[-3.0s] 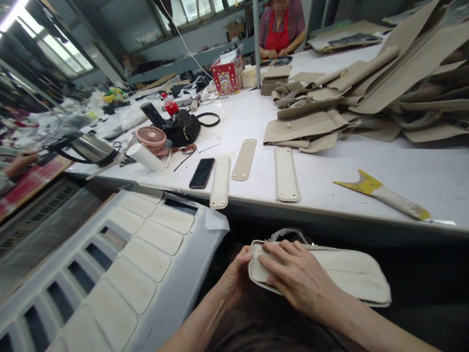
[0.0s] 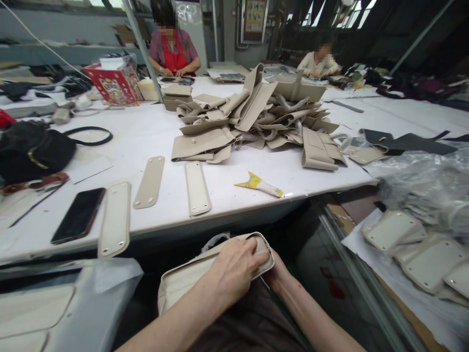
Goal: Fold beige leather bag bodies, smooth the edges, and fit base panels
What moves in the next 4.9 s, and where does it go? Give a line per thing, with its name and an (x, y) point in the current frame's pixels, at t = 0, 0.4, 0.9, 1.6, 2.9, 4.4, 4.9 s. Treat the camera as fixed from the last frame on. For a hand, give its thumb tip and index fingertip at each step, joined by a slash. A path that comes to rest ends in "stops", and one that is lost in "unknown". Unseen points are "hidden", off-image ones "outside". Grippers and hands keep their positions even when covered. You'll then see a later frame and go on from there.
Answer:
left hand: (256, 264)/(263, 264) (259, 244)/(267, 239) (258, 239)/(264, 241) (256, 240)/(261, 240) (211, 261)/(215, 241) (241, 242)/(249, 237) (241, 257)/(249, 241)
right hand: (257, 237)/(251, 245) (263, 250)/(255, 244) (261, 248)/(256, 247) (261, 241)/(260, 253) (251, 249)/(249, 246) unknown

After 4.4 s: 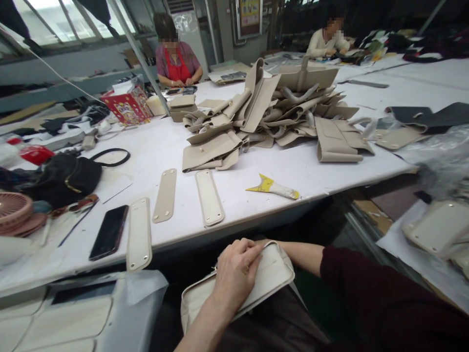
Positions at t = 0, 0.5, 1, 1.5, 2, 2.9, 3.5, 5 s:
beige leather bag body with cream base: (238, 286) (238, 288) (238, 289) (241, 292) (240, 297) (243, 293) (240, 294) (239, 294)
left hand: (258, 255)/(267, 248) (260, 270)/(267, 252) (264, 282)/(265, 263) (189, 278)/(196, 283) (200, 291)/(208, 286) (203, 272)/(209, 280) (202, 294)/(207, 287) (274, 285)/(272, 296)

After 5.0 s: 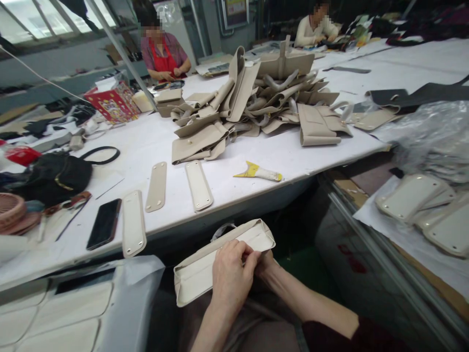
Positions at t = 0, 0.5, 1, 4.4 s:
left hand: (255, 252)/(253, 260) (255, 251)/(252, 260) (255, 251)/(253, 260) (199, 282)/(205, 275)

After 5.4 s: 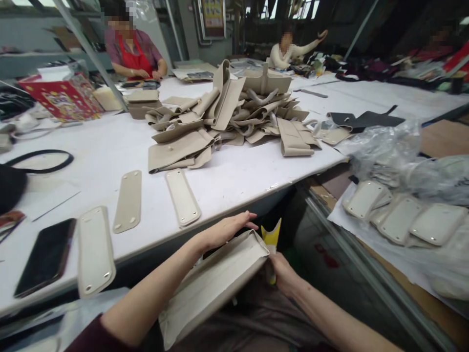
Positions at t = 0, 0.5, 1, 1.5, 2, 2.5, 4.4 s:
beige leather bag body with cream base: (216, 284) (219, 279) (218, 282) (220, 278) (221, 278) (220, 274) (225, 279)
yellow scraper tool with taped handle: (272, 249) (269, 256) (266, 263) (287, 272) (278, 267) (271, 269) hidden
left hand: (249, 214)/(257, 220) (279, 220)/(273, 256) (277, 237)/(270, 256) (262, 257)/(273, 253) (265, 255)/(275, 248) (264, 256)/(279, 234) (250, 234)/(248, 249)

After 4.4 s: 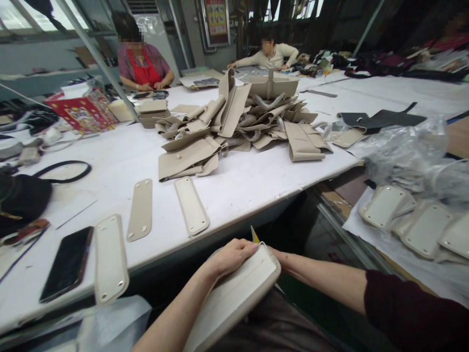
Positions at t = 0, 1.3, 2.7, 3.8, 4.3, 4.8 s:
beige leather bag body with cream base: (234, 293) (234, 300) (236, 282) hidden hidden (257, 265)
yellow scraper tool with taped handle: hidden (269, 233) (269, 245) (167, 297) (165, 303) (168, 302)
left hand: (260, 246)/(258, 261) (261, 248)/(262, 230) (201, 256)/(208, 256) unknown

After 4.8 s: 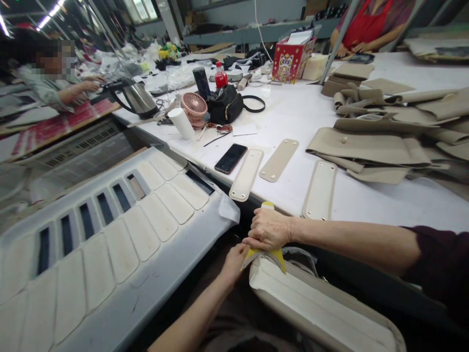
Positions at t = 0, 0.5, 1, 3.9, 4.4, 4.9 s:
beige leather bag body with cream base: (321, 306) (322, 311) (325, 320) (318, 304) stops
yellow scraper tool with taped handle: (266, 242) (267, 244) (279, 255) hidden (250, 310) (246, 310)
left hand: (249, 242)/(252, 250) (261, 264)/(256, 267) (262, 264)/(263, 265) unknown
right hand: (244, 243)/(259, 241) (244, 243)/(260, 241) (253, 247)/(269, 252) unknown

